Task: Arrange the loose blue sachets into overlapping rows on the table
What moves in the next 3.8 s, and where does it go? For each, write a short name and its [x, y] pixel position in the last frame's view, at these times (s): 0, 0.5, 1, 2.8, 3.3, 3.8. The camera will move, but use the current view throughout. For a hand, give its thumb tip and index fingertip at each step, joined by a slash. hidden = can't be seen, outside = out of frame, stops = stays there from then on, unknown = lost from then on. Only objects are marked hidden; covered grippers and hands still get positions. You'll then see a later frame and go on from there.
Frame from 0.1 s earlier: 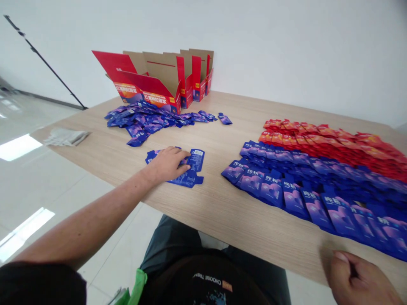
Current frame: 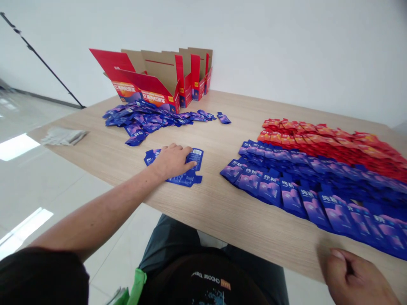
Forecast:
blue sachet: [195, 158] [205, 152] [248, 231] [406, 234] hidden hidden
left hand: [195, 163]/[190, 153] [198, 155]/[199, 144] [231, 206]/[244, 219] [221, 200]/[222, 203] [186, 181]/[187, 178] [199, 183]/[194, 178]
right hand: [334, 252]/[332, 254] [334, 251]/[330, 252] [288, 234]/[277, 231] [378, 213]/[377, 217] unknown

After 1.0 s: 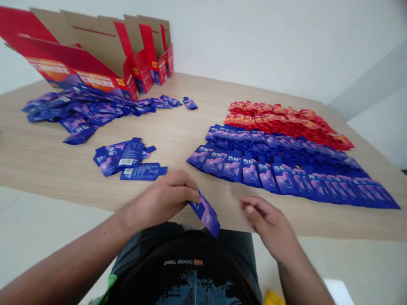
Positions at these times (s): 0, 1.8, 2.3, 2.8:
blue sachet: [205, 213] [325, 185] hidden hidden
blue sachet: [142, 172] [142, 172] [147, 173] [154, 175]
left hand: [190, 193]/[201, 203] [185, 189]/[186, 191] [146, 176]/[148, 173] [165, 176]/[160, 171]
right hand: [244, 206]/[239, 205] [310, 174]/[310, 176] unknown

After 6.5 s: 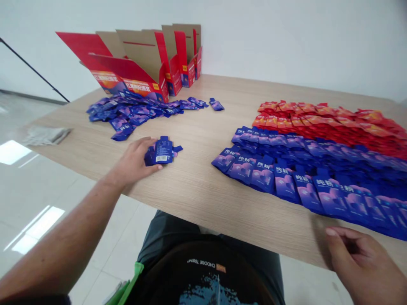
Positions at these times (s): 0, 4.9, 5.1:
small bunch of blue sachets: [151, 155] [159, 132] [196, 176]
left hand: [162, 163]/[157, 142] [168, 141]/[162, 135] [204, 174]/[195, 171]

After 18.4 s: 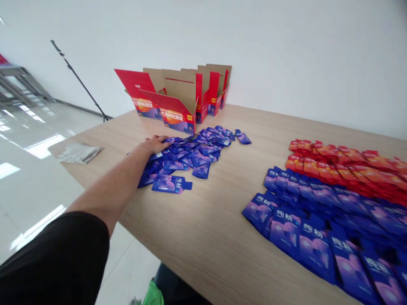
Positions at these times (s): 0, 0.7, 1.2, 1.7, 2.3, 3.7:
blue sachet: [170, 184] [170, 184] [170, 184] [170, 184] [170, 184] [192, 177]
pile of loose blue sachets: hidden [200, 157] [201, 157] [193, 167] stops

